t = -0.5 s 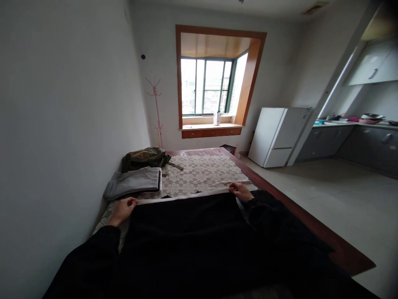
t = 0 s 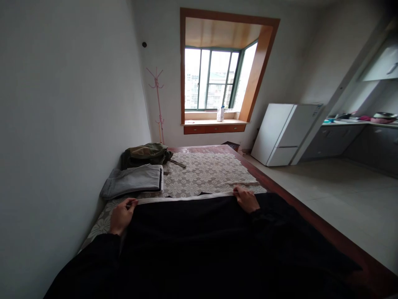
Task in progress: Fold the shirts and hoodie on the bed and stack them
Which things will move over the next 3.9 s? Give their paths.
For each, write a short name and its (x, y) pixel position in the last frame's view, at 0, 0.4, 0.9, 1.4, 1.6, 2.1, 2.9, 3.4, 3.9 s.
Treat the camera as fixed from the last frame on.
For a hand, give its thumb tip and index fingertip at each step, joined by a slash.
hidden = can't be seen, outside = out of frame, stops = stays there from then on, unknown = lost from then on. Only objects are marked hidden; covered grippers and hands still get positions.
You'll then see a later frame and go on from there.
black sleeveless shirt with white hem: (190, 237) (189, 236) (188, 236) (190, 236) (188, 236) (188, 235) (188, 236) (188, 239) (192, 251)
left hand: (136, 201)/(136, 203) (136, 200)/(136, 202) (134, 199)/(134, 200) (135, 201)/(135, 202) (136, 202)/(136, 203) (138, 204)/(142, 202) (136, 204)/(138, 202) (137, 204)/(136, 203) (134, 247)/(129, 230)
right hand: (236, 193)/(234, 192) (235, 191)/(234, 191) (236, 190)/(235, 189) (236, 191)/(235, 191) (235, 193)/(234, 193) (235, 193)/(231, 193) (235, 193)/(233, 193) (234, 193)/(234, 193) (257, 222)/(254, 205)

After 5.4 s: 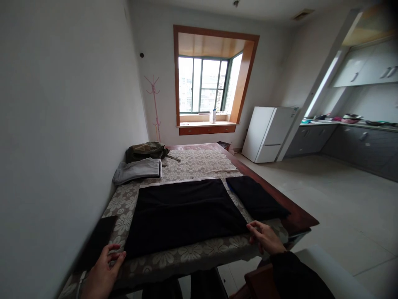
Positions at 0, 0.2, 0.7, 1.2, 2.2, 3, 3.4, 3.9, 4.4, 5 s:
black sleeveless shirt with white hem: (185, 214) (185, 216) (185, 228) stops
right hand: (247, 225)/(248, 230) (251, 225)/(253, 230) (250, 235)/(253, 237) (189, 241)/(184, 223) (222, 187)/(218, 185) (223, 185)/(219, 182) (224, 184)/(218, 180) (212, 191)/(209, 183) (190, 227)/(186, 212) (191, 231)/(187, 215)

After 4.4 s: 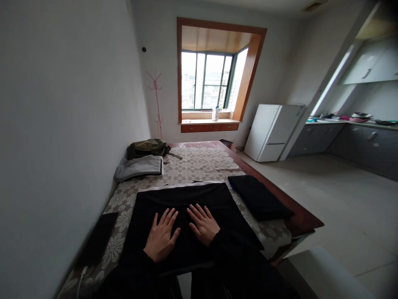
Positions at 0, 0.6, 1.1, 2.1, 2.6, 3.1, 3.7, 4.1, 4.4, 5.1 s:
left hand: (178, 230)/(179, 214) (175, 232)/(179, 216) (149, 239)/(147, 223) (167, 223)/(167, 211) (180, 205)/(180, 194) (171, 201)/(168, 191) (179, 196)/(179, 187) (159, 194)/(156, 186) (155, 194)/(152, 186) (179, 195)/(177, 187)
right hand: (191, 226)/(187, 210) (192, 229)/(188, 214) (226, 222)/(225, 209) (197, 211)/(194, 200) (183, 203)/(181, 193) (191, 198)/(192, 188) (184, 195)/(184, 186) (201, 190)/(204, 182) (213, 188)/(215, 181) (187, 194)/(186, 185)

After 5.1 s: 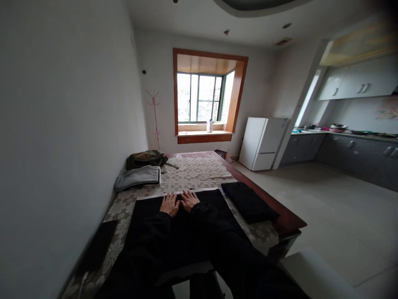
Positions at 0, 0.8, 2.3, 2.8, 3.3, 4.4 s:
left hand: (175, 201)/(174, 194) (176, 199)/(174, 193) (175, 200)/(175, 193) (175, 200)/(176, 193) (175, 200)/(175, 195) (176, 200)/(175, 203)
right hand: (183, 200)/(182, 192) (179, 198)/(180, 191) (178, 200)/(177, 192) (178, 200)/(177, 192) (178, 200)/(178, 193) (180, 200)/(181, 203)

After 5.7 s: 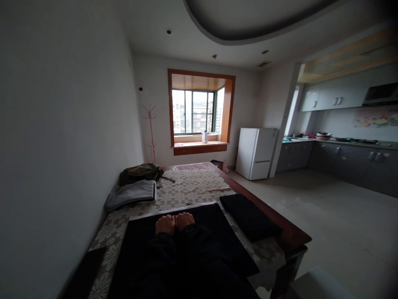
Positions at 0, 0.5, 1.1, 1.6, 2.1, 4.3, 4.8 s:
black sleeveless shirt with white hem: (179, 245) (179, 245) (179, 245) (179, 245) (179, 245) (178, 253) (177, 261)
left hand: (174, 217)/(172, 224) (174, 218)/(172, 224) (162, 219)/(157, 223) (139, 219)/(137, 227) (161, 233)/(158, 246) outside outside
right hand: (175, 219)/(178, 223) (176, 219)/(178, 222) (188, 213)/(190, 217) (212, 208)/(214, 212) (195, 226)/(198, 234) (253, 263)/(262, 282) (262, 263)/(263, 271)

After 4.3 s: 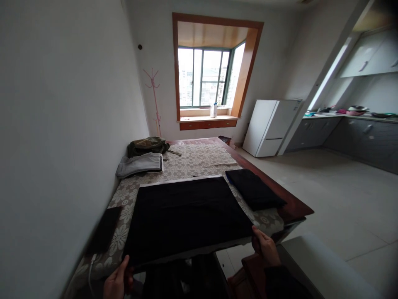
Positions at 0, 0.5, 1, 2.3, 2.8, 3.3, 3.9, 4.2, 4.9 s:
black sleeveless shirt with white hem: (185, 215) (184, 220) (184, 222) (184, 202) stops
left hand: (127, 253)/(131, 268) (116, 259)/(119, 270) (104, 254)/(114, 247) (138, 198)/(141, 193) (139, 199)/(140, 193) (139, 198)/(141, 193) (175, 194)/(175, 186) (184, 199)/(184, 188) (183, 199)/(183, 188)
right hand: (252, 226)/(258, 240) (262, 227)/(262, 232) (265, 220)/(258, 218) (228, 191)/(223, 185) (227, 192)/(225, 184) (226, 192)/(223, 186) (197, 191)/(195, 183) (186, 198)/(185, 188) (187, 198)/(186, 188)

